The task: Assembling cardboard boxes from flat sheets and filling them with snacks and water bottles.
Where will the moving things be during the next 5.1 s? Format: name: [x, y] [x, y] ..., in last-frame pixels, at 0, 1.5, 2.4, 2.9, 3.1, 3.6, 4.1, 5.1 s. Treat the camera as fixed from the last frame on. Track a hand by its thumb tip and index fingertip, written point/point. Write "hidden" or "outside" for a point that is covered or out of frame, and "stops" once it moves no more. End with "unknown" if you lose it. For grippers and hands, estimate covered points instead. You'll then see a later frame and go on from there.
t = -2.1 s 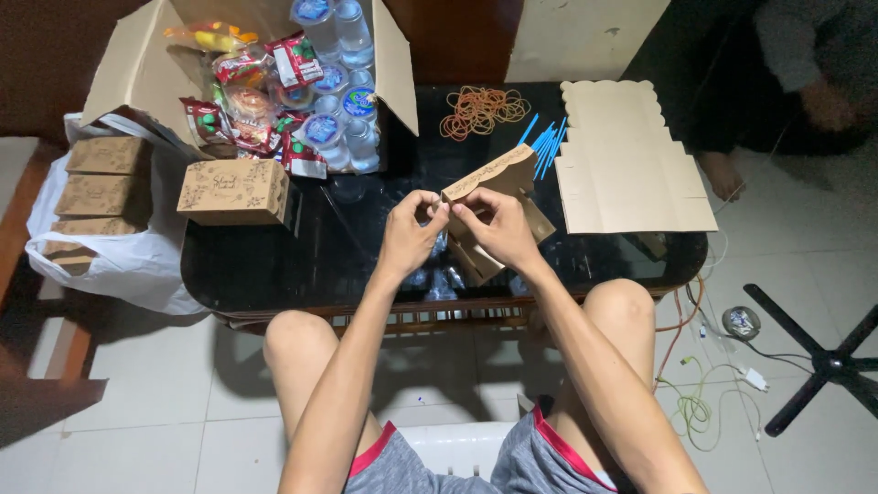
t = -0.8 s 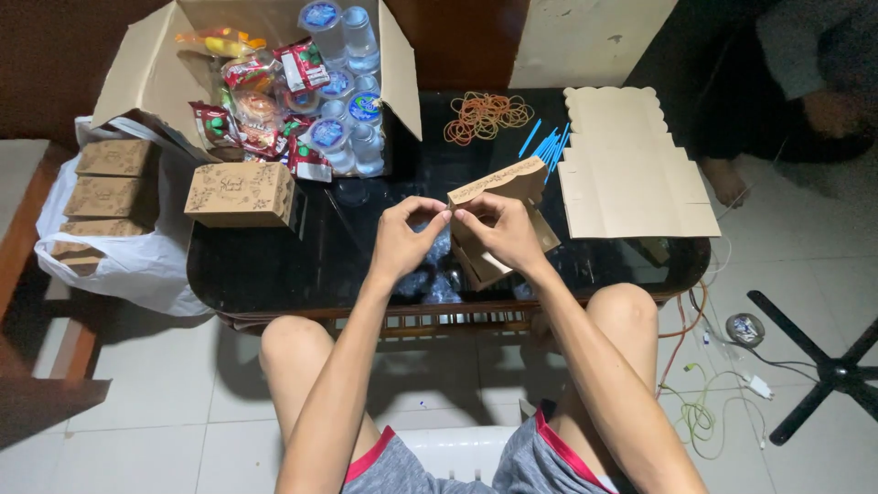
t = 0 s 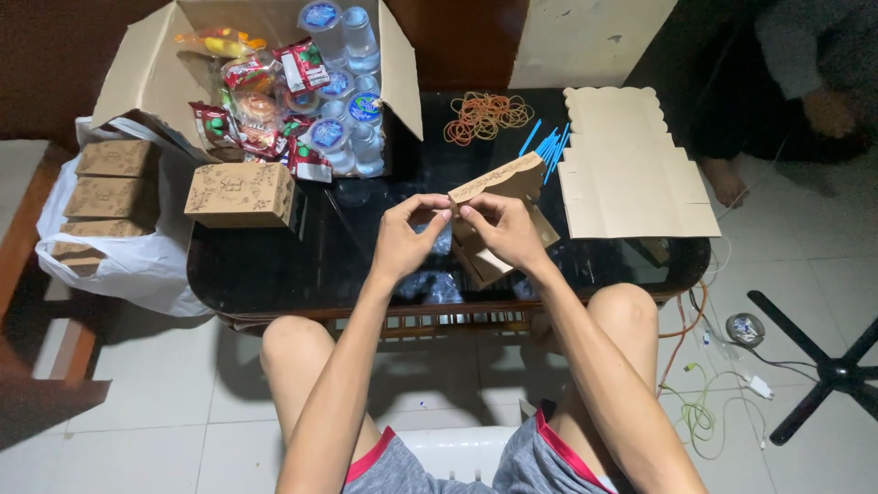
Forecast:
small kraft cardboard snack box: [506, 215] [507, 213] [493, 219] [493, 226] [496, 226] [472, 243] [458, 246] [449, 228]
left hand: [448, 214]/[451, 202] [457, 210]/[454, 197] [441, 212]/[427, 176] [474, 248]/[461, 227] [472, 250]/[457, 230] [449, 243]/[446, 238] [417, 230]/[417, 222] [414, 230]/[410, 211]
right hand: [461, 209]/[454, 211] [454, 219]/[456, 219] [463, 246]/[457, 227] [473, 249]/[466, 233] [480, 233]/[478, 224] [468, 235]/[469, 236] [499, 228]/[499, 222] [488, 209]/[489, 197]

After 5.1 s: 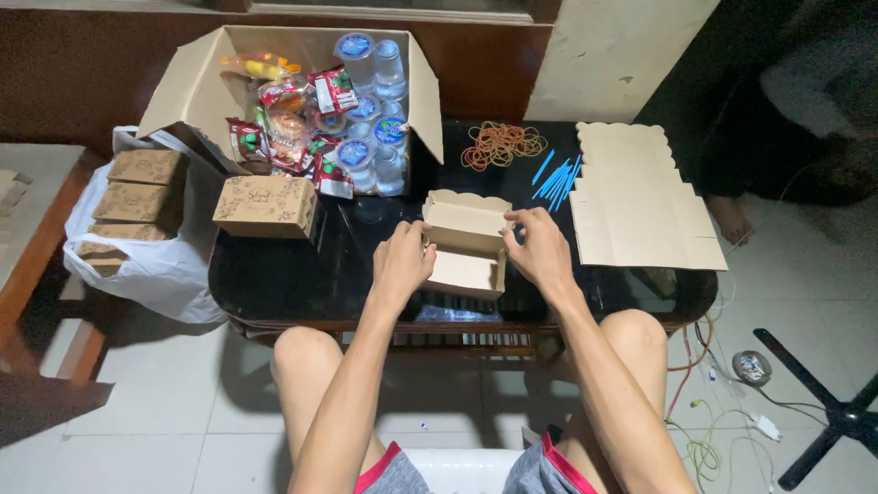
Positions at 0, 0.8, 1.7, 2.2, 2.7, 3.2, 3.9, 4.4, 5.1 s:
sealed plastic water cup: [357, 162] [350, 160] [449, 216] [495, 236] [491, 251] [500, 257] [498, 258] [492, 254] [490, 256]
left hand: [432, 248]/[428, 230] [407, 274]/[410, 278] [453, 249]/[432, 203] [514, 248]/[490, 227] [511, 264]/[485, 248] [509, 274]/[491, 246] [451, 240]/[445, 210] [428, 250]/[431, 210] [436, 248]/[446, 233]
right hand: [504, 232]/[505, 220] [347, 188]/[332, 146] [440, 229]/[433, 187] [504, 222]/[491, 216] [498, 240]/[493, 238] [498, 249]/[500, 227] [495, 242]/[506, 205] [485, 245]/[510, 199] [480, 243]/[498, 207]

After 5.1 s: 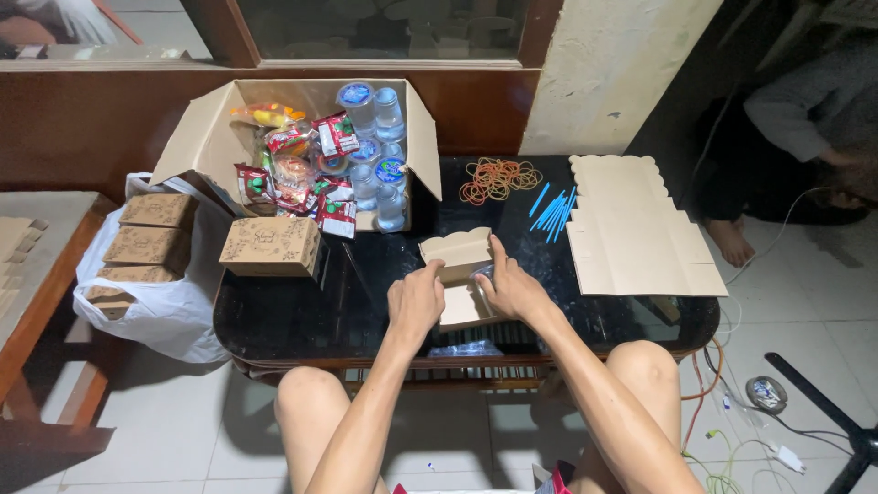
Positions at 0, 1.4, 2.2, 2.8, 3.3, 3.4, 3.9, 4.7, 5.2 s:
bun in clear wrapper: [292, 174] [292, 174] [295, 162] [421, 250] [465, 248] [472, 241] [459, 246] [473, 254] [456, 287]
left hand: [434, 281]/[443, 267] [406, 294]/[413, 278] [363, 310]/[371, 298] [400, 245]/[382, 234] [443, 239]/[426, 238] [459, 239]/[452, 246] [448, 229]/[448, 234] [468, 262]/[450, 246] [457, 292]/[451, 278]
right hand: [477, 275]/[494, 240] [442, 270]/[446, 230] [311, 209]/[307, 183] [424, 268]/[431, 236] [457, 250]/[475, 232] [466, 257]/[482, 237] [459, 266]/[458, 255] [484, 250]/[490, 230] [479, 288]/[483, 255]

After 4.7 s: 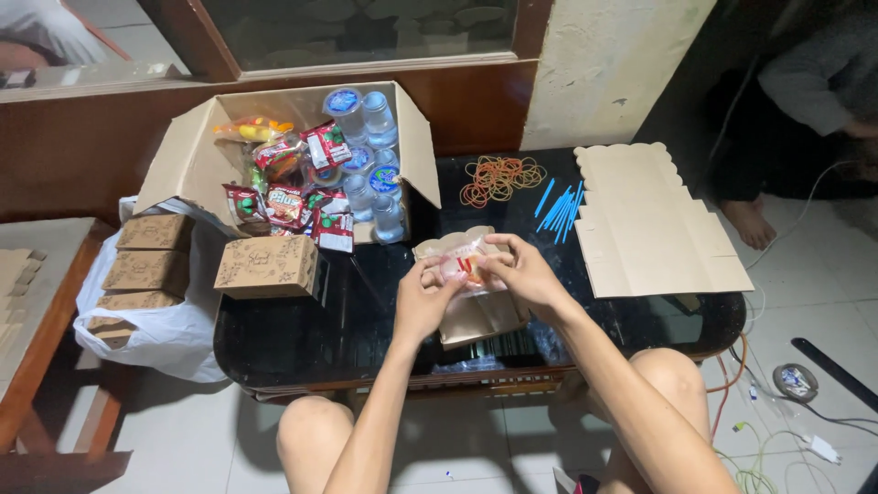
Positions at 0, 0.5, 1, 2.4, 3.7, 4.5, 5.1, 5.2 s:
bun in clear wrapper: [469, 268] [454, 303] [451, 296] [459, 317] stops
left hand: [465, 276]/[445, 258] [456, 307]/[448, 293] [452, 288]/[447, 291] [454, 323]/[447, 312] [456, 326]/[448, 304] [392, 323]/[382, 291] [382, 324]/[369, 299] [376, 310]/[367, 290]
right hand: [482, 262]/[487, 238] [479, 300]/[482, 264] [457, 302]/[466, 273] [471, 331]/[461, 296] [464, 330]/[458, 301] [374, 263]/[368, 254] [351, 236]/[346, 224] [354, 229]/[350, 224]

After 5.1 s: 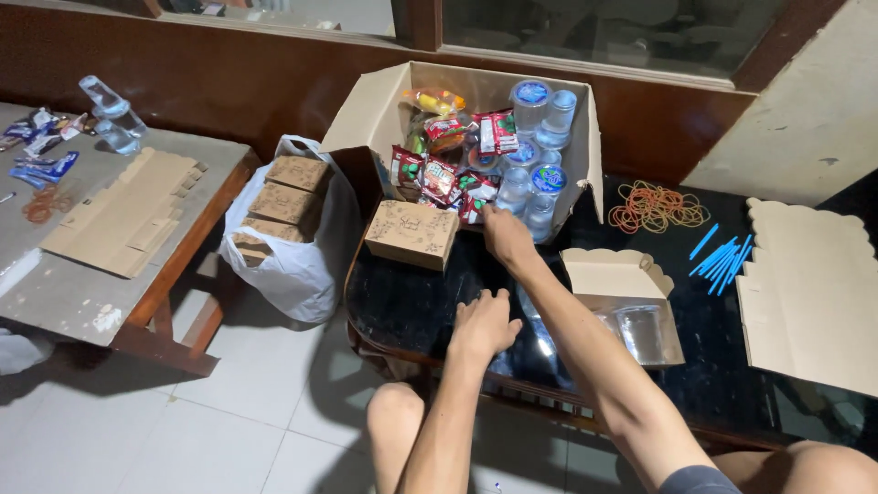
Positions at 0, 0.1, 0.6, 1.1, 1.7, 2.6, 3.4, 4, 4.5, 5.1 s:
red Pilus snack packet: [475, 203] [482, 205] [588, 300] [631, 305] [631, 313] [627, 324] [607, 323] [601, 332] stops
left hand: [516, 323]/[502, 294] [517, 309]/[507, 285] [576, 295]/[576, 270] [622, 319]/[610, 281] [623, 325]/[602, 287] [625, 347]/[624, 313] [587, 325]/[587, 308] [594, 344]/[592, 314] stops
right hand: [488, 228]/[486, 214] [497, 221]/[492, 215] [606, 313]/[592, 300] [640, 314]/[641, 299] [634, 332]/[637, 311] [632, 334]/[636, 295] [627, 337]/[628, 302] [618, 350]/[614, 321] stops

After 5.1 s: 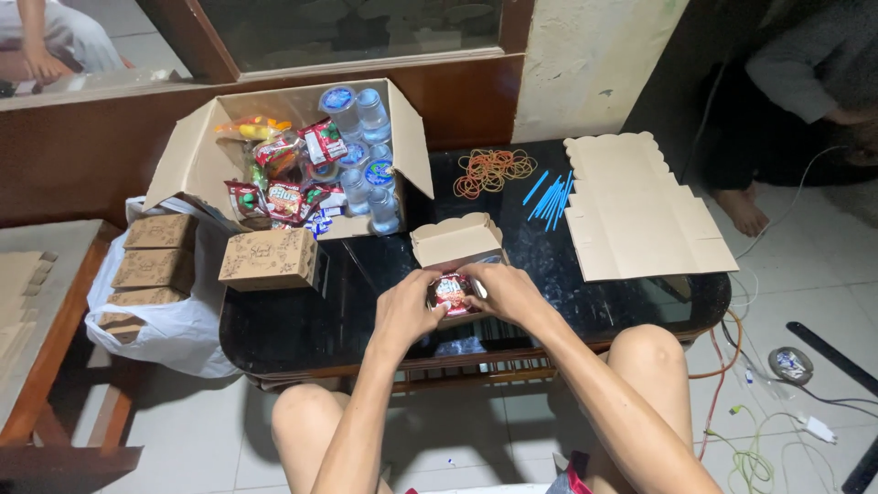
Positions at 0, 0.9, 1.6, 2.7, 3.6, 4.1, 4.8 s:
short blue straw: hidden hidden hidden [554, 204] [474, 266] [475, 265] [463, 273]
left hand: [444, 308]/[440, 278] [431, 286]/[426, 267] [439, 276]/[429, 265] [446, 290]/[437, 276] [469, 281]/[472, 271] [459, 278]/[461, 272] [453, 281]/[455, 275]
right hand: [466, 299]/[461, 278] [469, 306]/[465, 288] [464, 290]/[462, 278] [562, 220]/[568, 222] [481, 272]/[479, 272] [493, 271]/[490, 268] [476, 279]/[473, 274]

